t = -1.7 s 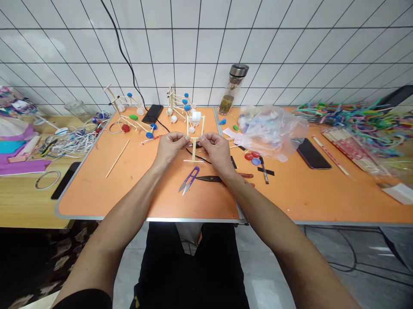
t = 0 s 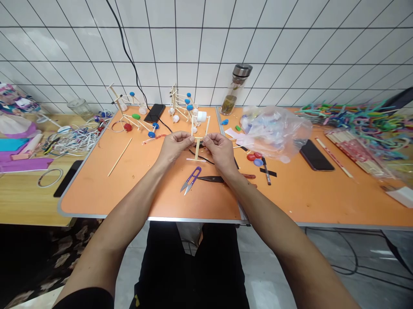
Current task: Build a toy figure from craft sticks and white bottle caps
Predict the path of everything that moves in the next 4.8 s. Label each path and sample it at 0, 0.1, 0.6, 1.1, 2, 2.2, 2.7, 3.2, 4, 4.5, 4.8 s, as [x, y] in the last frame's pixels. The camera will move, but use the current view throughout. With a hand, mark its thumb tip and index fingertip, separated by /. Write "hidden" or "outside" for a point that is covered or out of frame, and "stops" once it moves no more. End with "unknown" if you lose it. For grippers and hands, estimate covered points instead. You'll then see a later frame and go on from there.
wooden stick frame with white bottle caps: [199, 138] [198, 138] [197, 138] [196, 136] [197, 137] [198, 137] [197, 138] [189, 133] [177, 124] stops
black hot glue gun: [202, 145] [202, 145] [202, 145] [202, 145] [202, 145] [202, 145] [202, 145] [202, 145] [207, 145] [208, 132] [209, 124]
left hand: [200, 136]/[193, 140] [200, 136]/[193, 141] [198, 135]/[192, 140] [197, 133]/[190, 137] [198, 134]/[192, 139] [199, 134]/[193, 140] [198, 135]/[191, 140] [189, 130]/[182, 136] [175, 120]/[172, 128] [173, 119]/[170, 126] [172, 118]/[170, 125]
right hand: [201, 135]/[204, 140] [200, 135]/[204, 140] [200, 134]/[203, 140] [204, 131]/[202, 139] [200, 135]/[204, 140] [200, 135]/[204, 140] [199, 135]/[204, 141] [206, 135]/[209, 135] [215, 153]/[216, 144] [213, 143]/[217, 136] [211, 138]/[218, 137]

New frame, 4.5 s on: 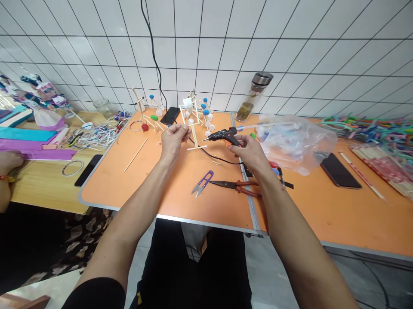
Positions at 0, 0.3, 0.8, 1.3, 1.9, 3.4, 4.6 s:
black hot glue gun: [226, 136] [231, 128] [235, 130] [233, 129] [229, 133] stops
right hand: [228, 147]/[232, 141] [228, 143]/[234, 142] [232, 133]/[234, 138] [231, 134]/[232, 134] [224, 143]/[231, 139] stops

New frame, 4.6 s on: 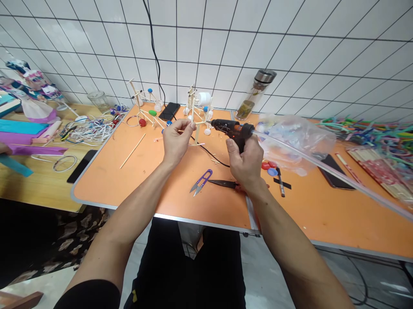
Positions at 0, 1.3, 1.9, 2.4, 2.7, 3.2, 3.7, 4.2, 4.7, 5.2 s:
wooden stick frame with white bottle caps: [198, 123] [198, 123] [199, 125] [199, 124] [199, 124] [199, 126] [200, 129] [206, 132] stops
black hot glue gun: [234, 130] [237, 130] [238, 129] [238, 129] [238, 129] [238, 128] [242, 128] [247, 127] stops
left hand: [198, 120]/[194, 127] [198, 117]/[192, 126] [198, 122]/[193, 128] [199, 121]/[192, 128] [198, 121]/[192, 128] [198, 123]/[192, 129] [199, 127]/[194, 132] [207, 129]/[202, 135] stops
right hand: [227, 141]/[233, 137] [230, 137]/[233, 134] [230, 136]/[235, 132] [230, 137]/[235, 131] [231, 137]/[235, 133] [231, 137]/[236, 132] [235, 136]/[238, 132] [238, 137]/[241, 131] [240, 137]/[245, 133] [241, 137]/[246, 131]

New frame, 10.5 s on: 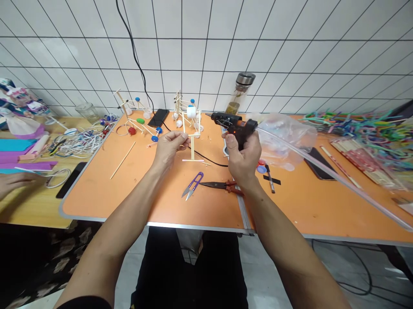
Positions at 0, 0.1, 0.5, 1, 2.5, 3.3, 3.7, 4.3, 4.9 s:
wooden stick frame with white bottle caps: [192, 136] [193, 136] [193, 137] [193, 137] [204, 144] [207, 148] [208, 149] [206, 149] [200, 145]
black hot glue gun: [235, 125] [233, 126] [232, 126] [233, 127] [233, 123] [228, 126] [229, 126] [226, 127] [231, 125]
left hand: [191, 134]/[186, 138] [192, 133]/[186, 139] [192, 134]/[187, 139] [193, 134]/[188, 140] [204, 141]/[198, 145] [208, 145]/[202, 149] [211, 148]/[203, 147] [211, 151]/[204, 148] [206, 146]/[199, 143]
right hand: [227, 136]/[231, 131] [225, 137]/[230, 133] [225, 138]/[230, 132] [225, 138]/[230, 132] [220, 133]/[229, 133] [213, 138]/[224, 137] [214, 139]/[224, 137] [212, 140]/[221, 137] [216, 137]/[226, 135]

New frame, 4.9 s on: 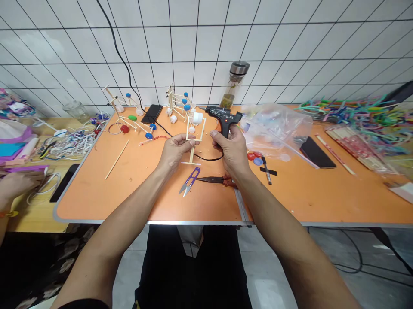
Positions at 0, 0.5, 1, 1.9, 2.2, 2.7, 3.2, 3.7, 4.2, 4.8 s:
black hot glue gun: [225, 118] [237, 112] [219, 125] [215, 127] stops
left hand: [200, 141]/[193, 139] [197, 138]/[192, 136] [194, 135]/[192, 135] stops
right hand: [210, 131]/[220, 128] [228, 117]/[230, 124] [213, 135]/[214, 130] [210, 138]/[211, 133] [210, 138]/[211, 133] [209, 138]/[211, 134] [209, 138]/[211, 135] [210, 138]/[212, 135] [210, 138]/[211, 135] [208, 139]/[210, 132]

